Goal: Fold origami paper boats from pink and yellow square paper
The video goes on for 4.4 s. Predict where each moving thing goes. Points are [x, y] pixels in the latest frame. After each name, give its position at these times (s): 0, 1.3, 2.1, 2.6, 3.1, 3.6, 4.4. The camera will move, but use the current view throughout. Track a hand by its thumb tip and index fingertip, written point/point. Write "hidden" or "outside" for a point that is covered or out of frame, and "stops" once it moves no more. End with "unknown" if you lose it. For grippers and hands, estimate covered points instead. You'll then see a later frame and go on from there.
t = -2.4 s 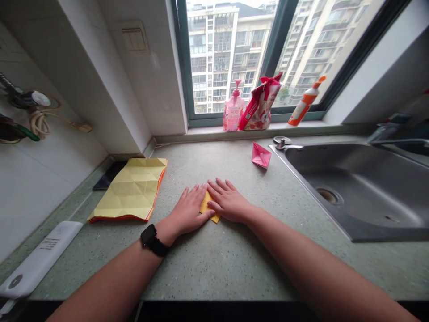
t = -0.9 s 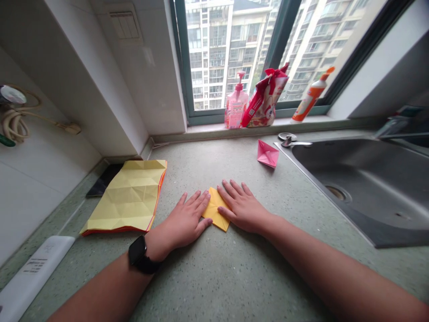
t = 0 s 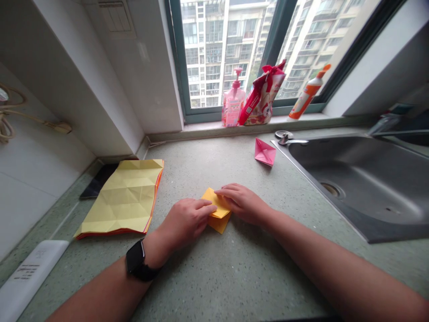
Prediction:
folded yellow origami paper: [217, 210] [215, 220] [217, 219] [218, 218] stops
left hand: [208, 218]/[215, 216] [206, 209]/[204, 216] [206, 213]/[204, 201] [211, 218]/[216, 215] [210, 218]/[218, 214] [213, 224]/[219, 217] [214, 226]/[216, 225]
right hand: [222, 200]/[212, 196] [220, 207]/[222, 215] [220, 205]/[224, 208] [219, 204]/[222, 205] [221, 203]/[221, 197] [227, 205]/[225, 186] [220, 210]/[213, 206]

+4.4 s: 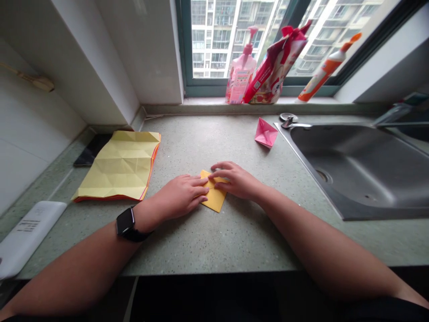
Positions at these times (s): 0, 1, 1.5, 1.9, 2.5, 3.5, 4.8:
folded yellow origami paper: [212, 191] [212, 191] [212, 190] [212, 190] [210, 189] [212, 190] [209, 176]
left hand: [207, 198]/[210, 198] [204, 194]/[209, 189] [203, 201]/[209, 193] [197, 197]/[199, 199] [193, 196]/[189, 200] [206, 208]/[206, 192] [194, 180]/[201, 177]
right hand: [215, 185]/[208, 182] [215, 185]/[208, 182] [210, 187]/[206, 172] [217, 185]/[213, 163] [225, 182]/[219, 161] [223, 171]/[215, 164] [222, 175]/[216, 163]

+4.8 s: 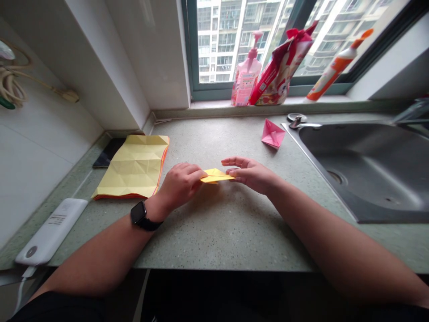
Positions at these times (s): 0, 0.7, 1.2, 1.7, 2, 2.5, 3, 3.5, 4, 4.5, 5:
folded yellow origami paper: [217, 176] [213, 164] [219, 163] [230, 177] [224, 185] [213, 178] [214, 181] [213, 181] [217, 177] stops
left hand: [202, 180]/[208, 178] [204, 169]/[199, 172] [207, 175]/[205, 167] [202, 180]/[215, 166] [207, 184]/[210, 187] [200, 183]/[199, 188] [207, 182]/[206, 182] [205, 181]/[207, 175] [206, 190]/[221, 189] [212, 196]/[222, 189] [217, 200]/[223, 187]
right hand: [229, 175]/[223, 164] [234, 175]/[219, 169] [236, 162]/[236, 166] [234, 157]/[232, 154] [231, 161]/[224, 159] [222, 190]/[217, 184] [224, 181]/[222, 182] [221, 179]/[222, 179] [225, 175]/[221, 174] [227, 175]/[224, 177] [226, 180]/[227, 170]

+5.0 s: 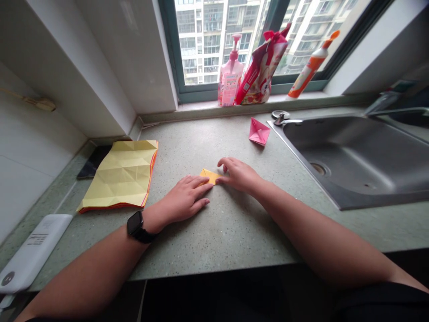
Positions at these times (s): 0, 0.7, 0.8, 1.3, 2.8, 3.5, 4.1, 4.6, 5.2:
left hand: [208, 202]/[214, 188] [215, 198]/[219, 186] [215, 198]/[219, 186] [210, 193]/[216, 189] [201, 193]/[210, 189] [201, 198]/[205, 193] [192, 195]/[191, 197] [190, 195]/[185, 199] [201, 193]/[204, 183]
right hand: [217, 180]/[218, 171] [224, 169]/[225, 163] [222, 168]/[222, 161] [215, 181]/[209, 178] [216, 182]/[209, 178] [209, 185]/[205, 164] [215, 184]/[210, 164] [223, 182]/[216, 160] [223, 183]/[215, 165]

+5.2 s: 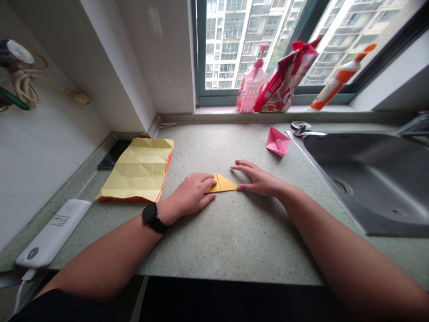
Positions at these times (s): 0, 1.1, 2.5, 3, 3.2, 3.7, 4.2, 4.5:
folded yellow origami paper: [220, 184] [220, 183] [217, 168] [218, 171] [216, 176] [221, 184] [225, 194] [224, 194]
left hand: [214, 197]/[218, 187] [213, 194]/[217, 189] [209, 178]/[212, 162] [216, 181]/[215, 160] [211, 177]/[211, 162] [219, 189]/[222, 183] [219, 193]/[221, 195] [219, 190]/[222, 191]
right hand: [236, 189]/[229, 169] [231, 192]/[225, 178] [228, 182]/[224, 167] [224, 189]/[218, 172] [225, 188]/[220, 169] [227, 185]/[225, 187] [225, 189]/[219, 186] [227, 188]/[222, 187]

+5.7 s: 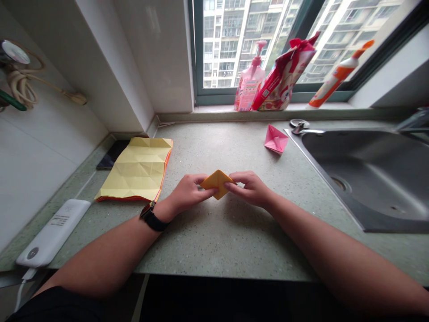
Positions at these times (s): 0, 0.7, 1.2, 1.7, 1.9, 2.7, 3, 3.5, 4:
left hand: [218, 191]/[217, 190] [219, 187]/[216, 189] [214, 184]/[214, 187] [215, 197]/[214, 196] [212, 192]/[214, 191] [211, 192]/[215, 180] [211, 192]/[214, 178] [209, 196]/[207, 192] [212, 208]/[217, 196]
right hand: [223, 186]/[223, 192] [227, 184]/[223, 188] [226, 186]/[221, 187] [225, 191]/[216, 192] [222, 192]/[216, 193] [221, 193]/[215, 179] [222, 193]/[214, 178] [222, 193]/[217, 180] [223, 193]/[218, 183]

